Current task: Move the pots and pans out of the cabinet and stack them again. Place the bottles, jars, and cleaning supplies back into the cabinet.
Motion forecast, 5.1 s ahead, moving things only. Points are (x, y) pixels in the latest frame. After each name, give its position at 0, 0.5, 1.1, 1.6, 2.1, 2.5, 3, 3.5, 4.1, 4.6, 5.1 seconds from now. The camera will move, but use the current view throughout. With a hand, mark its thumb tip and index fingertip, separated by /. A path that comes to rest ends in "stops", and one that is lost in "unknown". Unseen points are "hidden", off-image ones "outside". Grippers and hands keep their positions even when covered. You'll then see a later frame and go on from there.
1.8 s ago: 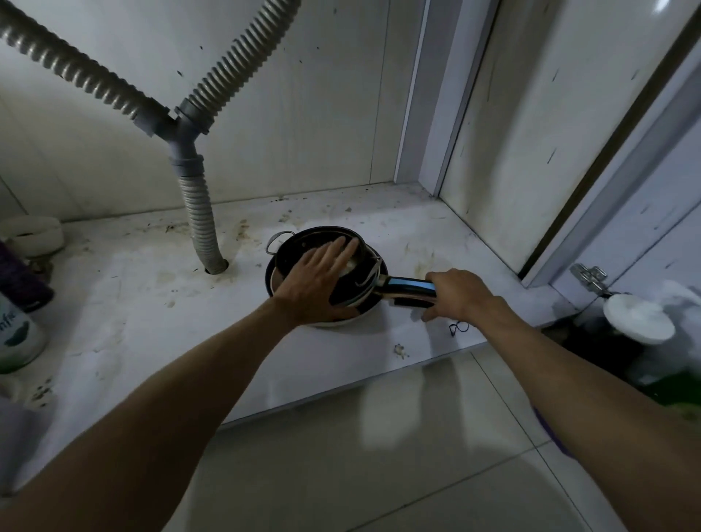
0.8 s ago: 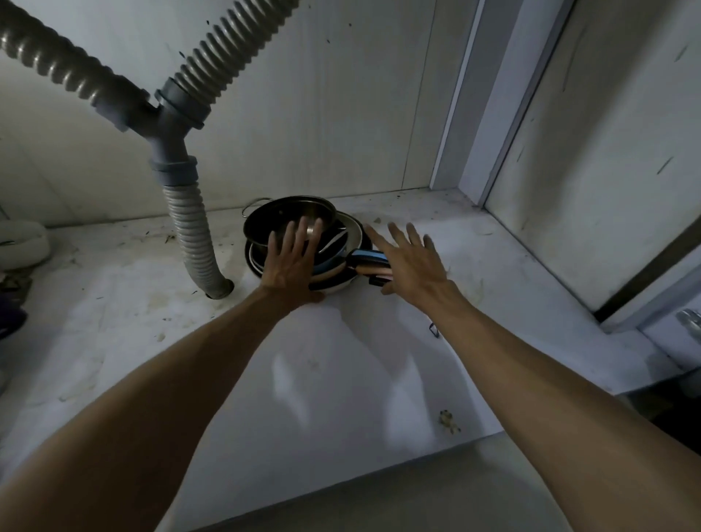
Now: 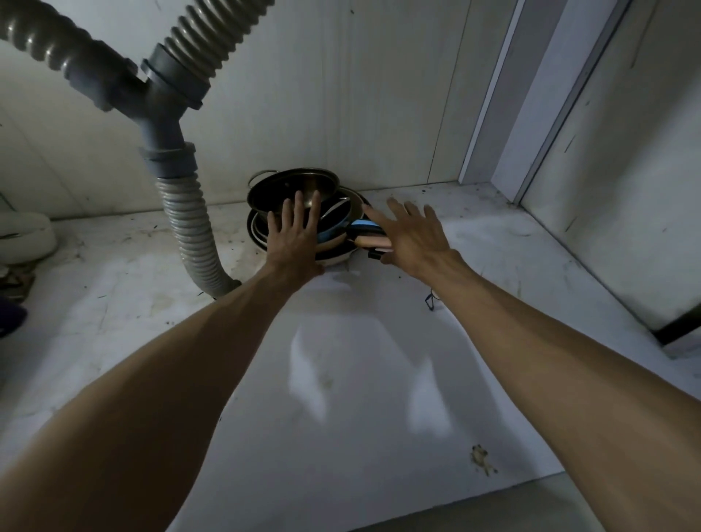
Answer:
large pump bottle of dark liquid: outside outside outside outside outside outside (642, 275) (562, 272) (558, 255) (546, 208) (543, 187)
left hand: (326, 270)/(314, 192) (384, 291)/(370, 245) outside outside outside outside outside/(638, 217) (607, 268)/(514, 237) (573, 283)/(525, 267) (555, 224)/(523, 223) (547, 203)/(521, 204)
right hand: (382, 257)/(369, 201) (436, 313)/(441, 247) outside outside outside outside outside (614, 180)/(618, 174) (602, 245)/(611, 224) (581, 218)/(584, 169) (570, 197)/(573, 149)

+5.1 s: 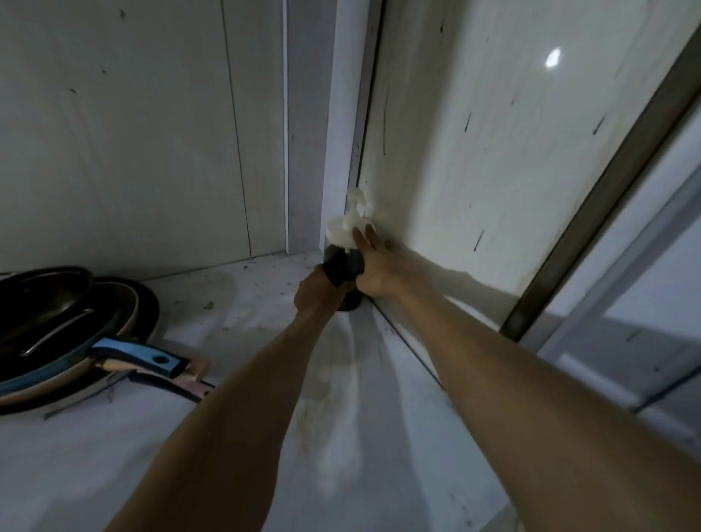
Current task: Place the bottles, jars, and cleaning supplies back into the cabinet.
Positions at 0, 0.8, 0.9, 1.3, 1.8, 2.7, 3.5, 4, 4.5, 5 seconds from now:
green dish soap bottle: outside outside outside outside outside (429, 389) (339, 365) (344, 357) (351, 297) (365, 275)
beige square pump bottle: outside outside outside outside outside (478, 436) (391, 402) (397, 353) (393, 332) (385, 319)
left hand: (350, 278)/(331, 279) outside/(503, 471) outside/(551, 492) outside outside (454, 397)/(432, 374) (356, 381)/(340, 342) (350, 383)/(327, 358) (354, 322)/(335, 299) (359, 306)/(346, 290)
right hand: (360, 275)/(356, 227) (570, 495)/(565, 427) outside/(638, 469) outside outside (507, 437)/(497, 389) (393, 430)/(386, 357) (405, 361)/(397, 304) (405, 336)/(391, 292) (404, 295)/(387, 274)

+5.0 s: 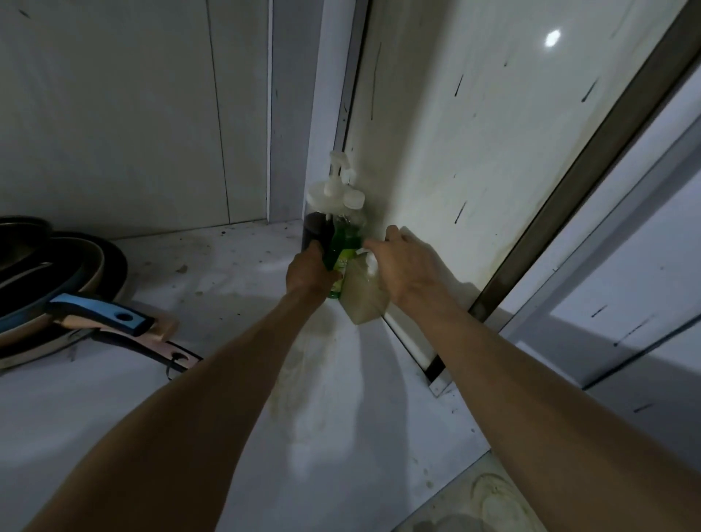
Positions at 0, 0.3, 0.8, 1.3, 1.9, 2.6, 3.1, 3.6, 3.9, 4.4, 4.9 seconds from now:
small yellow pump bottle: outside outside outside outside outside outside (505, 465) (367, 392) (359, 392) (363, 369) (377, 314)
small blue pump bottle: outside outside outside outside outside outside (536, 508) (413, 422) (413, 423) (407, 399) (392, 336)
left hand: (338, 275)/(325, 258) (338, 275)/(324, 260) (363, 346)/(353, 310) (552, 523)/(536, 469) outside outside (525, 446)/(533, 438) (380, 372)/(389, 367) (404, 391)/(372, 336) (369, 370)/(352, 338) (372, 317)/(363, 295)
right hand: (383, 265)/(367, 243) (381, 265)/(366, 238) (394, 347)/(406, 310) outside outside outside (573, 494)/(553, 459) (428, 399)/(416, 376) (405, 390)/(428, 378) (419, 379)/(419, 360) (413, 312)/(402, 307)

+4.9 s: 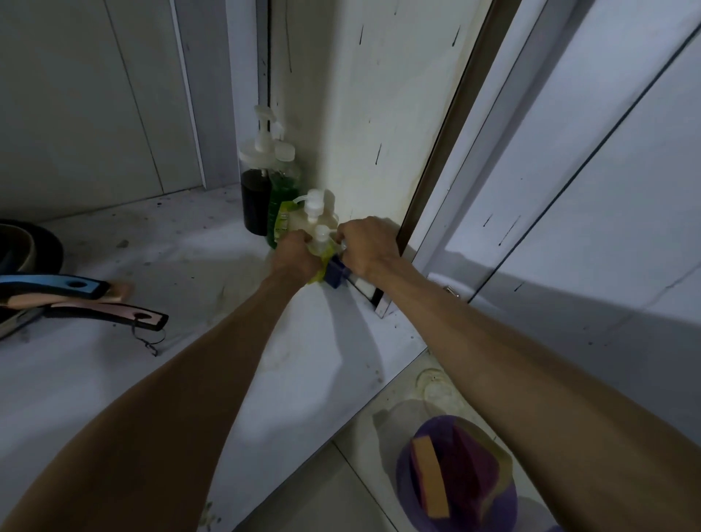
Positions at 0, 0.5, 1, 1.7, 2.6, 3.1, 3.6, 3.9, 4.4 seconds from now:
orange sponge: (429, 476) (429, 476) (429, 476) (429, 476) (429, 476) (432, 489) (417, 396) (360, 343) (330, 333)
dark pink sponge: (476, 472) (476, 472) (476, 472) (476, 472) (476, 472) (477, 473) (461, 378) (406, 325) (383, 323)
left hand: (319, 259)/(309, 242) (317, 264)/(302, 258) (307, 267)/(301, 261) (314, 276)/(307, 264) (460, 392)/(452, 373) outside/(436, 476) (419, 399)/(406, 373) (365, 348)/(341, 327) (326, 363)/(303, 317)
right hand: (353, 249)/(344, 246) (345, 253)/(354, 241) (345, 274)/(352, 271) (350, 274)/(355, 269) (470, 406)/(476, 393) (492, 459)/(501, 447) (473, 368)/(477, 349) (420, 311)/(431, 317) (409, 323)/(411, 326)

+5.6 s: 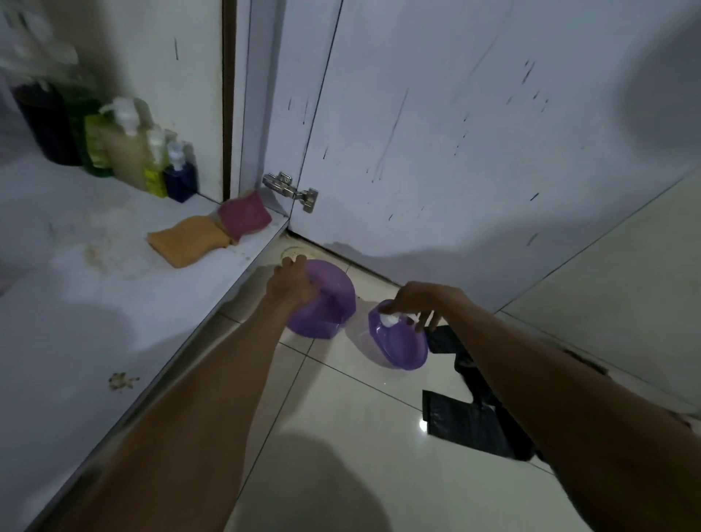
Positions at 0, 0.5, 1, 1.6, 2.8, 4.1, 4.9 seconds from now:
purple plastic tub: (321, 298) (322, 308) (328, 313) (334, 313) (335, 323) (345, 323) (342, 319)
purple lid with white pump: (398, 336) (413, 331) (418, 291) (384, 289) (342, 302) stops
left hand: (314, 281)/(301, 260) (304, 300)/(292, 274) (339, 291)/(349, 279) (303, 295)/(294, 302) (310, 290)/(318, 289) (330, 291)/(324, 278) (328, 283)/(329, 273)
right hand: (379, 313)/(399, 314) (395, 304)/(405, 313) (407, 271)/(417, 276) (371, 242)/(383, 256) (374, 287)/(380, 286) (385, 299)/(382, 303) (378, 305)/(378, 308)

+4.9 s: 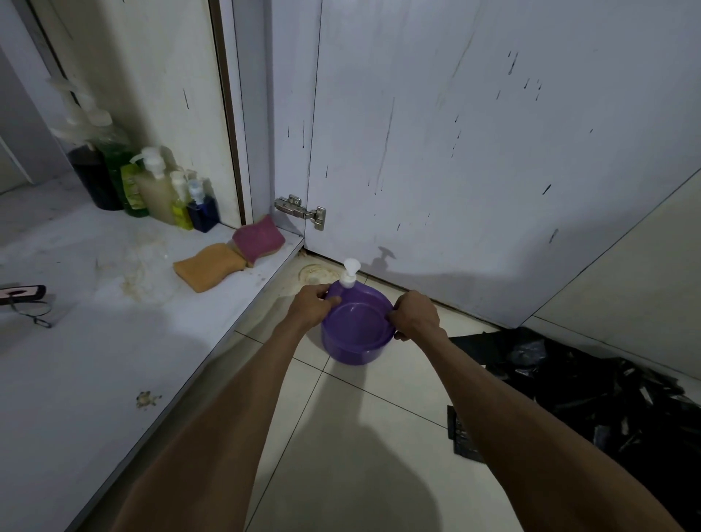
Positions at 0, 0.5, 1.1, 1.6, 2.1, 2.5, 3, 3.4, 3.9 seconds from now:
orange sponge: (209, 267) (209, 267) (209, 267) (209, 267) (209, 267) (209, 267) (209, 267) (209, 267) (228, 258)
left hand: (338, 298)/(340, 288) (334, 294)/(335, 298) (334, 292)/(332, 276) (333, 298)/(339, 273) (344, 310)/(338, 283) (352, 305)/(347, 283) (347, 298)/(354, 272) (306, 267)/(300, 245) (231, 268)/(215, 258)
right hand: (393, 318)/(393, 321) (392, 318)/(391, 324) (369, 312)/(376, 285) (368, 316)/(375, 287) (368, 314)/(380, 293) (361, 315)/(374, 288) (360, 323)/(376, 284) (365, 270)/(371, 247) (267, 265)/(260, 234)

